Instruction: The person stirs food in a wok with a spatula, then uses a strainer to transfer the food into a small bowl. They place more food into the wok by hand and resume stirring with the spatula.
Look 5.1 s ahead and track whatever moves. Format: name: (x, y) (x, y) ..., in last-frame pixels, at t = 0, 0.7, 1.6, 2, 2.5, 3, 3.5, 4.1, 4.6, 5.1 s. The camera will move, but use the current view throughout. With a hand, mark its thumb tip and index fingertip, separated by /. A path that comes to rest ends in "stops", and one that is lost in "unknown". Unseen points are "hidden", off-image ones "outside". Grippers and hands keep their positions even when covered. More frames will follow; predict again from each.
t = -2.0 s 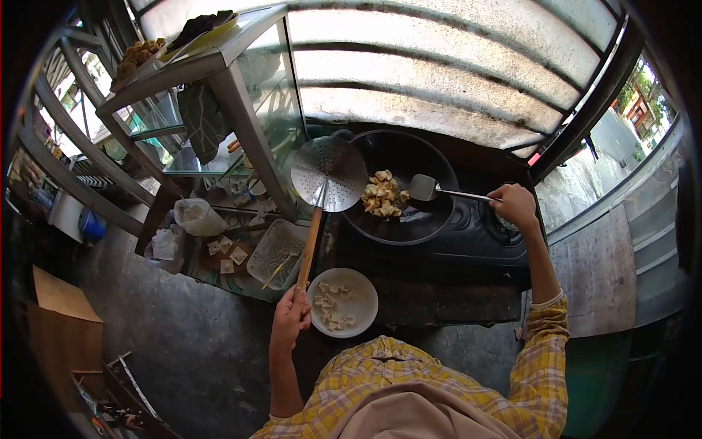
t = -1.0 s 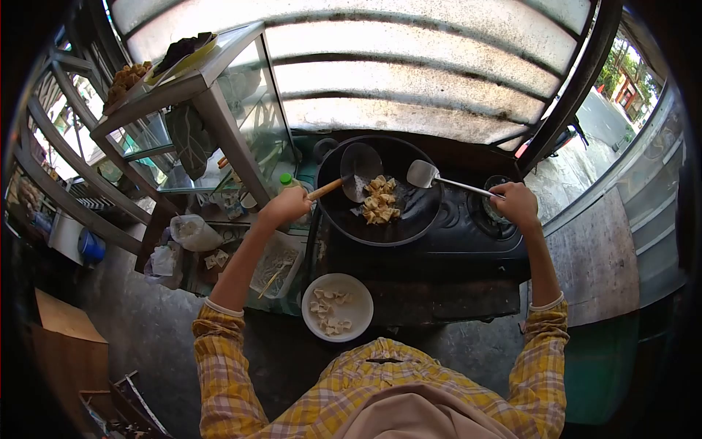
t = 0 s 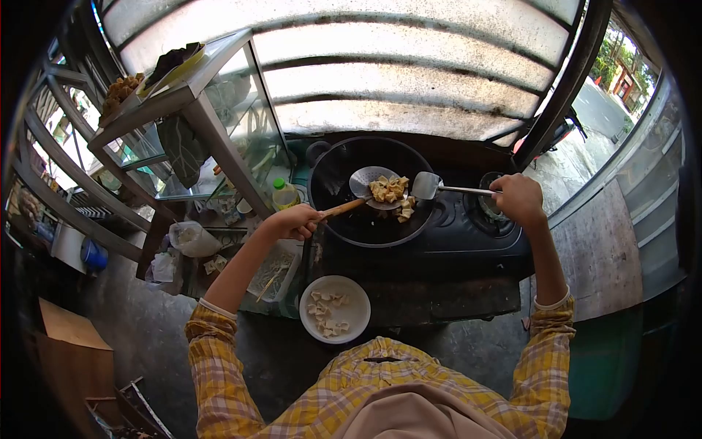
metal strainer with wooden handle: (367, 195) (351, 176) (333, 191) (353, 197) (333, 182) (329, 182) (342, 190) (332, 185) (325, 180) (324, 186)
metal spatula: (450, 189) (417, 202) (430, 186) (407, 174) (403, 210) (388, 219) (426, 171) (405, 210) (384, 219) (415, 199)
batch of golden fried dumplings: (389, 191) (370, 156) (341, 174) (359, 181) (340, 163) (336, 163) (349, 173) (338, 168) (331, 161) (330, 169)
left hand: (322, 214)/(325, 223) (300, 227)/(311, 233) (301, 247)/(303, 256) (312, 251)/(321, 254) (296, 243)/(305, 248) (293, 240)/(302, 245) (308, 244)/(313, 251) (300, 244)/(302, 253) (292, 239)/(300, 244) (295, 242)/(297, 252)
right hand: (496, 197)/(495, 190) (459, 217)/(457, 211) (478, 208)/(477, 202) (460, 197)/(459, 189) (441, 229)/(443, 227) (436, 239)/(435, 234) (471, 194)/(472, 190) (450, 224)/(451, 220) (437, 233)/(437, 228) (466, 215)/(466, 212)

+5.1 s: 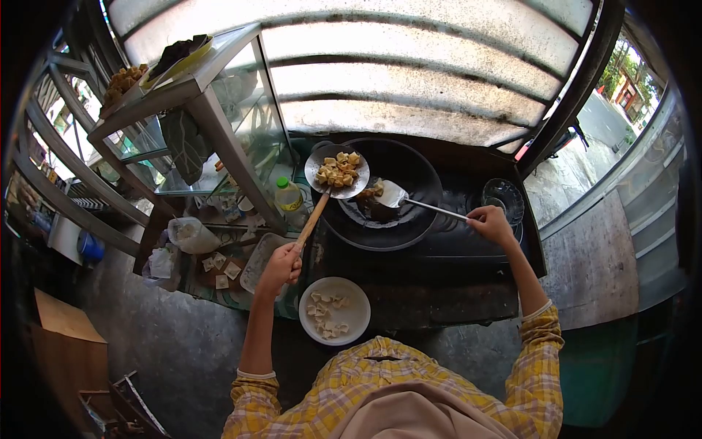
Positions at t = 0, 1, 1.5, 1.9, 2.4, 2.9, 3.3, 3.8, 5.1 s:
metal strainer with wooden handle: (330, 188) (332, 185) (325, 186) (329, 188) (346, 195) (329, 187) (325, 189) (330, 192) (325, 195)
metal spatula: (420, 204) (392, 214) (384, 219) (425, 193) (426, 168) (382, 214) (386, 229) (422, 202) (396, 231)
batch of golden fried dumplings: (339, 171) (340, 164) (332, 166) (336, 170) (355, 177) (337, 165) (332, 167) (337, 173) (332, 174)
right hand: (471, 222)/(470, 218) (434, 231)/(434, 229) (435, 236)/(436, 232) (474, 213)/(475, 209) (469, 195)/(470, 191) (427, 231)/(427, 227) (438, 247)/(437, 242) (474, 223)/(475, 219) (444, 251)/(445, 245)

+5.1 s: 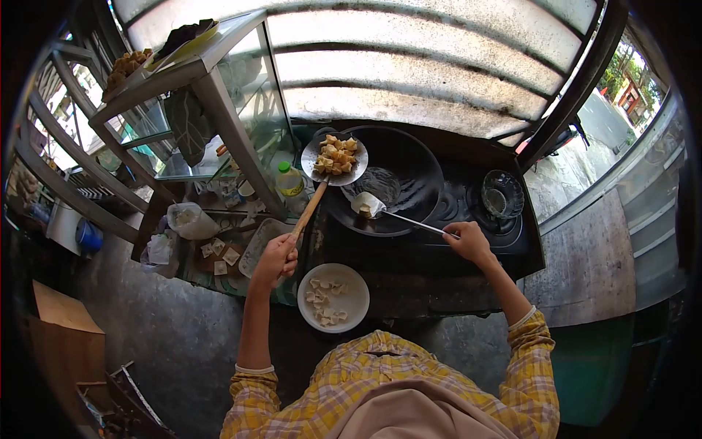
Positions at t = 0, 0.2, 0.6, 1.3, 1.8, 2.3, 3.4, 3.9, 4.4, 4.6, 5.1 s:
metal strainer with wooden handle: (328, 177) (329, 178) (354, 185) (357, 183) (345, 175) (339, 178) (374, 191) (378, 191) (372, 191) (375, 192) (371, 184)
metal spatula: (397, 216) (404, 213) (420, 163) (426, 180) (429, 192) (430, 192) (378, 190) (349, 206) (343, 209) stops
batch of golden fried dumplings: (336, 156) (338, 158) (363, 168) (366, 162) (354, 153) (347, 156) (384, 172) (384, 170) (377, 171) (380, 172) (378, 166)
left hand: (294, 234)/(298, 242) (297, 234)/(300, 242) (317, 238)/(317, 248) (318, 243)/(324, 247) (306, 241)/(311, 247) (299, 245)/(308, 245) (341, 252)/(347, 258) (343, 246)/(357, 260) (349, 249)/(352, 264) (350, 250)/(353, 263) (347, 244)/(347, 249)
right hand: (445, 236)/(446, 231) (455, 233)/(456, 227) (469, 192)/(469, 184) (471, 230)/(471, 216) (466, 239)/(465, 226) (469, 238)/(467, 226) (394, 253)/(393, 234) (352, 256)/(348, 256) (353, 265)/(353, 259) (347, 274)/(353, 261) (356, 273)/(362, 264)

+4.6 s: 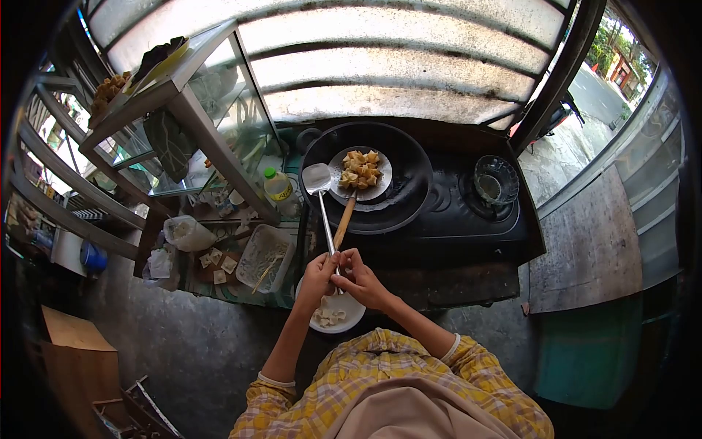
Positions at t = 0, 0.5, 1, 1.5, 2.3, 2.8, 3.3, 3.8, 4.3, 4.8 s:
metal strainer with wooden handle: (356, 191) (352, 183) (339, 175) (343, 183) (331, 174) (331, 178) (323, 177) (333, 179) (326, 179) (325, 177)
metal spatula: (325, 212) (325, 207) (309, 201) (315, 203) (304, 197) (304, 200) (297, 200) (305, 201) (300, 203) (298, 203)
batch of golden fried dumplings: (360, 170) (358, 164) (344, 154) (349, 162) (336, 153) (336, 156) (327, 155) (337, 157) (330, 158) (328, 156)
raw white dumpling: hidden hidden hidden hidden hidden (330, 289) (364, 239) (360, 185) hidden hidden
raw white dumpling: hidden hidden hidden hidden hidden hidden hidden (328, 282) (346, 255) (351, 189)
left hand: (336, 252)/(341, 264) (333, 246)/(334, 251) (318, 247)/(321, 247) (322, 249)/(325, 249) (313, 241)/(317, 243) (312, 243)/(315, 248) (308, 241)/(311, 248) (313, 244)/(316, 250) (309, 244)/(314, 248) (308, 243)/(310, 249)
right hand: (334, 276)/(339, 262) (343, 274)/(348, 265) (345, 297)/(341, 284) (344, 296)/(349, 288) (383, 220)/(389, 222) (332, 293)/(340, 291) (377, 240)/(382, 243) (339, 290)/(338, 282) (360, 258)/(362, 258) (344, 271)/(344, 267)

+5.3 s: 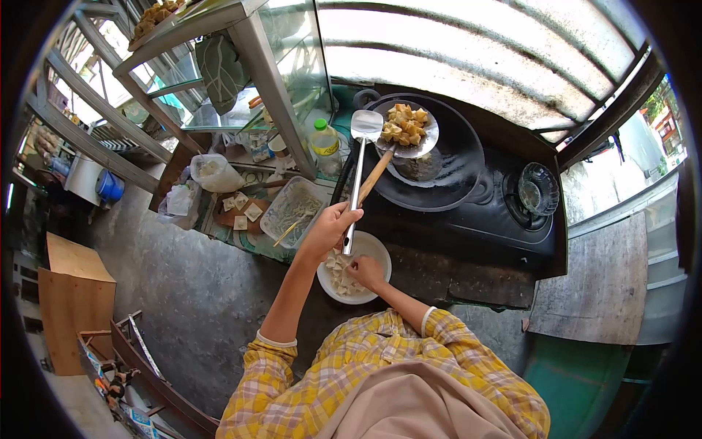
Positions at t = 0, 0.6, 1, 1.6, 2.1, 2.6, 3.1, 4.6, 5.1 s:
metal strainer with wooden handle: (395, 146) (387, 140) (387, 144) (384, 147) (380, 144) (380, 147) (373, 147) (371, 147) (381, 149)
metal spatula: (360, 165) (351, 161) (353, 163) (349, 167) (347, 164) (346, 166) (341, 167) (340, 167) (348, 166)
batch of golden fried dumplings: (405, 125) (395, 119) (397, 122) (391, 126) (388, 122) (389, 125) (382, 126) (379, 125) (389, 127)
raw white dumpling: (348, 267) (422, 173) hidden hidden hidden hidden hidden hidden hidden
raw white dumpling: hidden hidden (355, 281) (357, 285) (421, 192) hidden hidden hidden hidden
raw white dumpling: hidden hidden hidden hidden (359, 254) (358, 252) (362, 239) hidden hidden
left hand: (360, 210)/(361, 217) (356, 206)/(353, 213) (355, 208)/(354, 216) (353, 210)/(352, 219) (351, 208)/(352, 217) (349, 211)/(351, 218) (347, 212)/(344, 219) (346, 211)/(343, 220) (351, 212)/(351, 220)
right hand: (349, 268)/(354, 268) (417, 205)/(422, 206) (357, 284)/(358, 276) (359, 285)/(361, 282) (423, 200)/(425, 195) (362, 258)/(359, 250) (369, 244)/(372, 234) (422, 199)/(424, 197) (348, 254)/(352, 251)

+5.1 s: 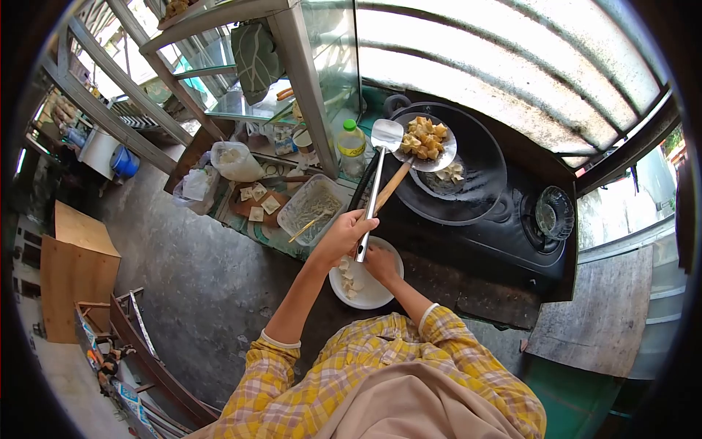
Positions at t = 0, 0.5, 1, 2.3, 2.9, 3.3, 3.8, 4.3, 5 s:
metal strainer with wooden handle: (414, 159) (409, 156) (415, 160) (410, 155) (404, 142) (404, 146) (412, 155) (418, 160) hidden
metal spatula: (378, 172) (374, 172) (379, 175) (374, 171) (369, 159) (369, 163) (376, 170) (380, 172) hidden
batch of golden fried dumplings: (423, 138) (417, 136) (425, 140) (419, 135) (413, 121) (413, 127) (420, 135) (427, 140) hidden
raw white dumpling: hidden hidden hidden (348, 273) (427, 178) hidden hidden hidden hidden
left hand: (377, 219)/(376, 227) (376, 218)/(371, 226) (378, 221)/(378, 229) (374, 216)/(369, 223) (368, 204)/(369, 210) (372, 206)/(367, 216) (377, 216)/(377, 223) (385, 222)/(384, 228) unknown
right hand: (363, 258)/(367, 256) (449, 209)/(453, 208) (355, 255)/(357, 252) (350, 274)/(354, 273) (425, 178)/(428, 174) (374, 275)/(374, 268) (361, 287)/(361, 280) (359, 290)/(363, 284) (364, 279)/(369, 277)

